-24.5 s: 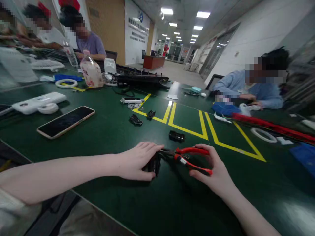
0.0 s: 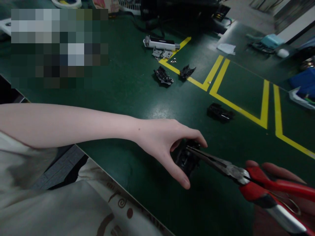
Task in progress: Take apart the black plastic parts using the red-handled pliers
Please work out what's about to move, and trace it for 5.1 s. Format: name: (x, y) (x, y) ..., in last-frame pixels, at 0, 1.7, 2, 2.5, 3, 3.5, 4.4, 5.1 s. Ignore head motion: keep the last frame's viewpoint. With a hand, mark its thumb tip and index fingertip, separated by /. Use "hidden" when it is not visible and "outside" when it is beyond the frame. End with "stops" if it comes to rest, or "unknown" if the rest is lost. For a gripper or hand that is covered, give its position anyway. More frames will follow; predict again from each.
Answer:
red-handled long-nose pliers: hidden (260, 177) (263, 180) (262, 182) (250, 171) (245, 162) (233, 162) (233, 163)
black plastic assembly: (187, 156) (182, 147) (179, 146) (180, 143) (181, 149) (181, 149) (181, 149) (199, 158)
left hand: (187, 190)/(207, 150) (181, 170)/(199, 139) (180, 171)/(202, 138) (198, 165)/(204, 153) (197, 142)/(197, 138) (207, 137)/(205, 137) (192, 167)/(222, 119) (188, 176)/(208, 141)

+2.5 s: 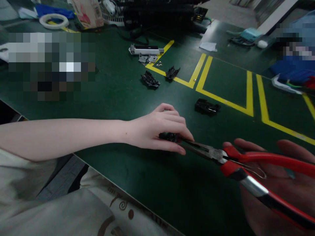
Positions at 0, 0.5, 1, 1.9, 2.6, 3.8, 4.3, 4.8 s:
red-handled long-nose pliers: (240, 164) (230, 156) (228, 149) (222, 150) (222, 152) (227, 151) (221, 149) (220, 150)
black plastic assembly: (170, 139) (171, 144) (171, 144) (171, 144) (187, 151) (209, 152) (206, 154) (205, 155)
left hand: (186, 156)/(192, 145) (183, 135)/(184, 132) (191, 130)/(192, 131) (182, 160)/(204, 112) (180, 169)/(196, 134) (211, 178)/(220, 136) (209, 179)/(219, 135) (208, 181)/(216, 140)
right hand: (309, 199)/(281, 140) (220, 183)/(274, 148) (220, 155)/(232, 132) (212, 148)/(215, 142) (210, 149)/(217, 149) (213, 149)/(216, 141) (209, 149)/(212, 143) (209, 150)/(213, 144)

